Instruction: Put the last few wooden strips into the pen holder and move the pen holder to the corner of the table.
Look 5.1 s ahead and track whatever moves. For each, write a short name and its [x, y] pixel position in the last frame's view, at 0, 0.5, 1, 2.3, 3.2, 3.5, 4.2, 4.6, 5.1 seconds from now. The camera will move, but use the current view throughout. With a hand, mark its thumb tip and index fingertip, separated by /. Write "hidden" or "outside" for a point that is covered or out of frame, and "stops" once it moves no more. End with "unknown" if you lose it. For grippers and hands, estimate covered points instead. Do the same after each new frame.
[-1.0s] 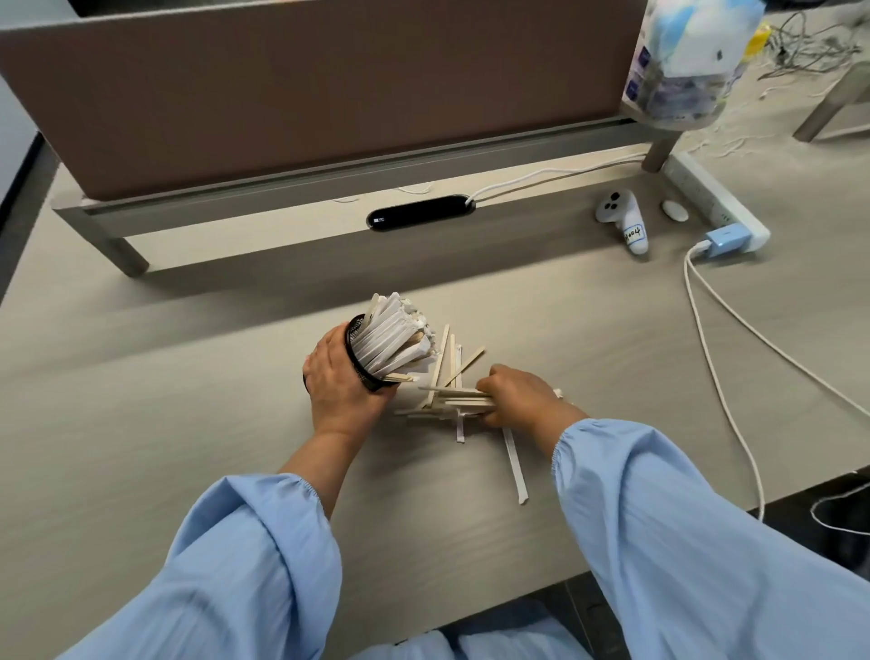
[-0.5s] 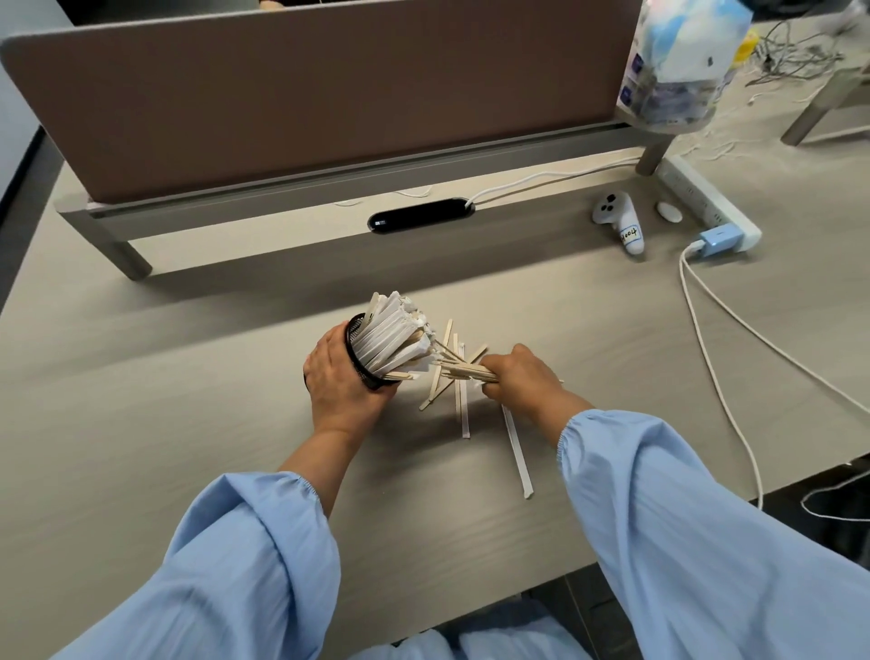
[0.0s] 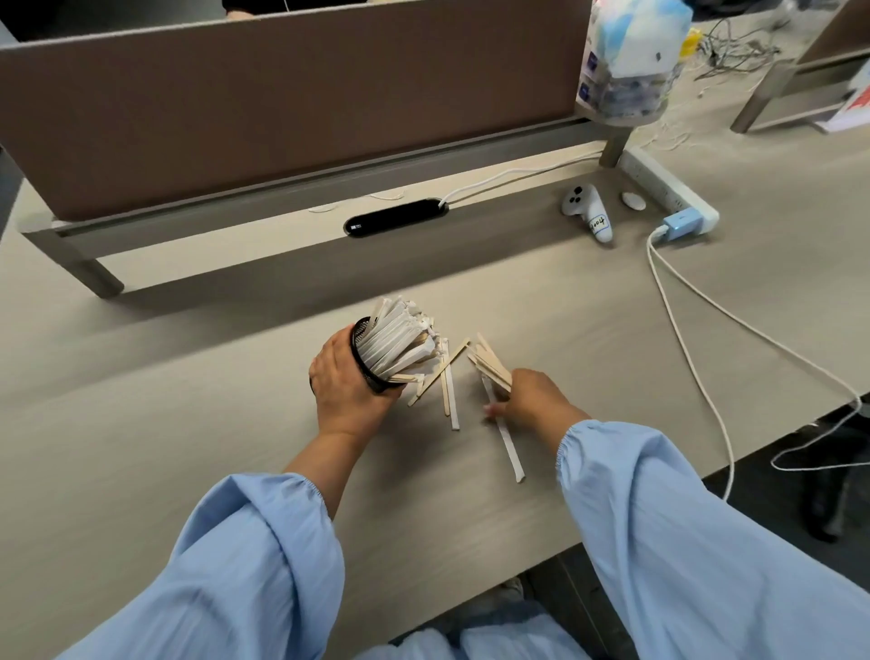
black mesh pen holder: [367, 357] [355, 355] [321, 345] [318, 335] [342, 325] [351, 319] [353, 303] [346, 304] [328, 304]
bunch of wooden strips: [503, 381] [497, 373] [424, 355] [441, 268] [451, 277] [429, 210] hidden hidden hidden
left hand: [408, 372]/[359, 330] [396, 368]/[346, 329] [363, 353]/[312, 324] [363, 335]/[306, 312] [383, 326]/[329, 304] [394, 325]/[344, 295] [404, 308]/[349, 270] [369, 294]/[325, 283] [303, 307]/[305, 278]
right hand: [485, 404]/[510, 393] [496, 368]/[502, 367] [407, 371]/[434, 351] [422, 280]/[425, 278] [428, 254]/[435, 275] [418, 180]/[417, 191] [337, 247]/[329, 220] [396, 279]/[366, 249] [332, 323]/[321, 267]

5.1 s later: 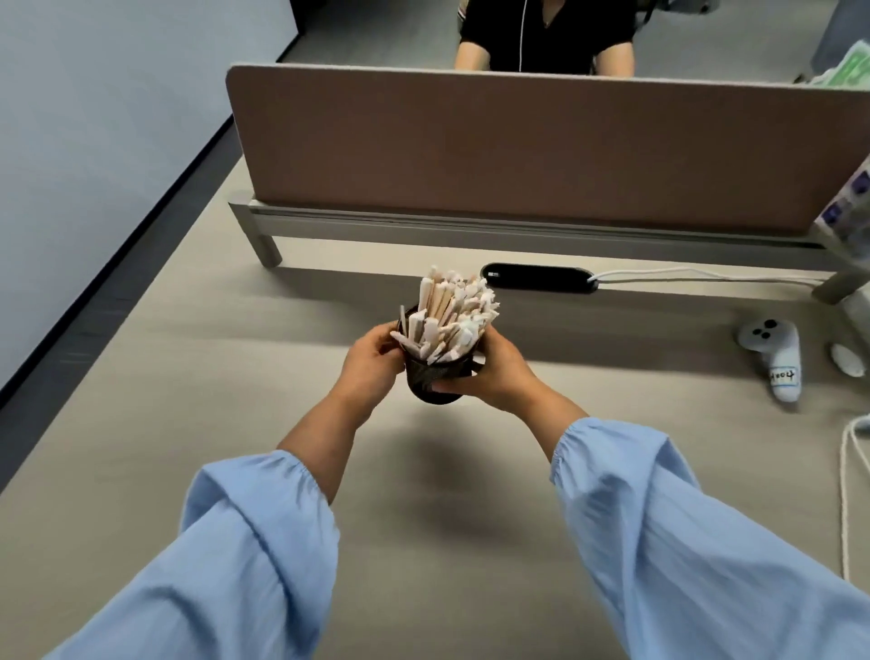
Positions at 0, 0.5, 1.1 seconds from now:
black mesh pen holder: [438, 365] [334, 330] [276, 280]
left hand: [414, 358]/[427, 331] [306, 327]/[319, 314] [257, 286]/[265, 263]
right hand: [434, 387]/[446, 324] [330, 348]/[343, 311] [279, 286]/[296, 264]

